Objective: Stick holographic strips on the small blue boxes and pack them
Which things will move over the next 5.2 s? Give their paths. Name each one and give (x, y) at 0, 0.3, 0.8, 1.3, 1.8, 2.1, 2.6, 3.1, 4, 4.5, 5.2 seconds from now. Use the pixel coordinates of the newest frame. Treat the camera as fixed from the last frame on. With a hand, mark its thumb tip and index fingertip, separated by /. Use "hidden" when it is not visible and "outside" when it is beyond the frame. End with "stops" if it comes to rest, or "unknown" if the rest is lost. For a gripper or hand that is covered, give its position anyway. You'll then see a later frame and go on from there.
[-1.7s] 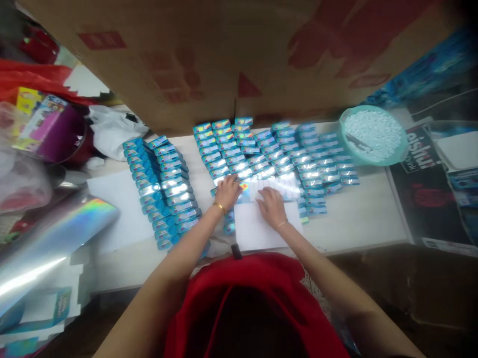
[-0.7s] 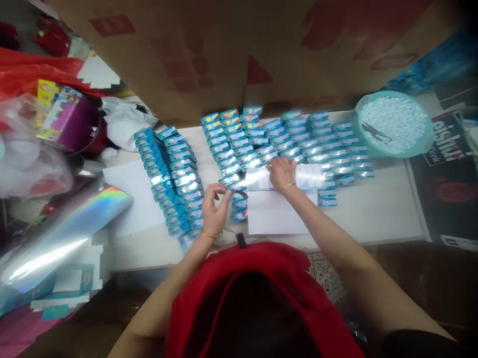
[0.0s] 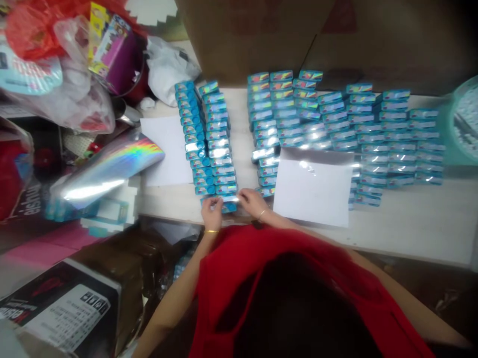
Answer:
holographic strip: hidden hidden hidden hidden hidden hidden (279, 179) (233, 211) (228, 208) (226, 210) hidden
left hand: (221, 200)/(220, 203) (220, 199)/(219, 201) (220, 200)/(206, 198) (279, 146)/(281, 144) (285, 153)/(288, 151) (288, 154)/(288, 155) (281, 180)/(277, 180) (226, 211)/(223, 213) (225, 209)/(210, 207) (228, 216)/(214, 198) (230, 204)/(231, 181)
right hand: (238, 196)/(239, 201) (237, 195)/(236, 199) (235, 206)/(229, 205) (317, 146)/(312, 147) (301, 150)/(300, 143) (296, 151)/(294, 156) (297, 152)/(295, 148) (241, 210)/(245, 217) (240, 213)/(235, 202) unknown

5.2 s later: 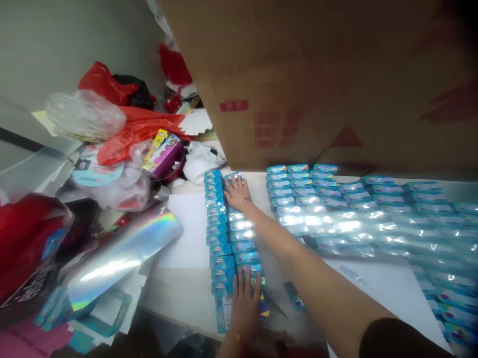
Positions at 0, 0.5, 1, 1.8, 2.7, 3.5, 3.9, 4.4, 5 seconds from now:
white-backed holographic strip sheet: (377, 293) (377, 293) (377, 293) (377, 293) (382, 318) (385, 323) outside outside outside
row of small blue boxes: (243, 234) (253, 229) (262, 231) (271, 227) stops
left hand: (257, 310)/(259, 275) (283, 300)/(283, 264) (283, 307)/(287, 267) (277, 311)/(285, 273) (224, 329)/(232, 308) (313, 314)/(301, 292) outside outside outside
right hand: (225, 191)/(226, 179) (247, 187)/(246, 175) (239, 222)/(233, 210) (243, 242)/(235, 223) (351, 321)/(345, 293) (403, 296)/(380, 284) outside outside (411, 338)/(380, 294)

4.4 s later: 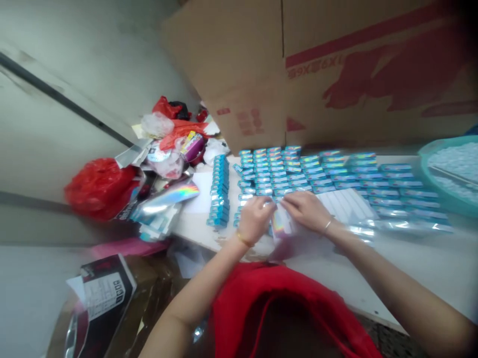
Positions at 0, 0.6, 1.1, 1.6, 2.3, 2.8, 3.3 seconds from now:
white-backed holographic strip sheet: (317, 221) (283, 230) (259, 223) (255, 221) (254, 212) stops
holographic strip: hidden (233, 210) (213, 219) (205, 221) (211, 219) (215, 220) (218, 222)
left hand: (274, 208)/(276, 207) (235, 210)/(234, 211) (209, 219)/(209, 221) (201, 220)/(200, 223) (201, 217)/(201, 220) (210, 220)/(209, 221) (212, 221)/(211, 222)
right hand: (283, 202)/(287, 210) (264, 192)/(266, 185) (235, 223)/(241, 221) (243, 218)/(246, 217) (220, 208)/(221, 222) (220, 219)/(222, 224) (223, 220)/(224, 224)

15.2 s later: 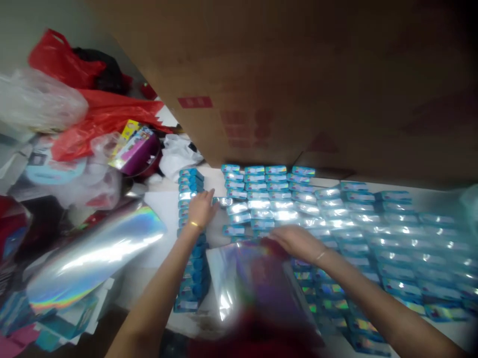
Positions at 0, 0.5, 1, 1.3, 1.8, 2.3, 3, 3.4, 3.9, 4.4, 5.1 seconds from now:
full holographic strip sheet: (255, 288) (263, 272) (261, 277) (261, 276) (264, 268) (264, 268) (264, 268) (264, 268) (264, 268) (264, 268) (273, 272)
holographic strip: hidden hidden hidden hidden (196, 193) (167, 185) (190, 169) (194, 170) (196, 171) (193, 172) (200, 171)
left hand: (223, 206)/(219, 196) (266, 221)/(266, 217) (275, 222)/(278, 217) (285, 234)/(285, 235) (187, 200)/(182, 203) (163, 191)/(159, 195) (190, 171)/(187, 174) (190, 172)/(189, 174) (193, 173)/(190, 174) (193, 174)/(180, 168) (265, 215)/(263, 214)
right hand: (272, 236)/(276, 244) (276, 214)/(282, 225) (277, 208)/(284, 220) (278, 207)/(286, 219) (227, 190)/(228, 179) (185, 188)/(184, 175) (200, 165)/(206, 173) (203, 169)/(205, 170) (209, 172)/(206, 168) (205, 185)/(202, 183) (285, 212)/(286, 220)

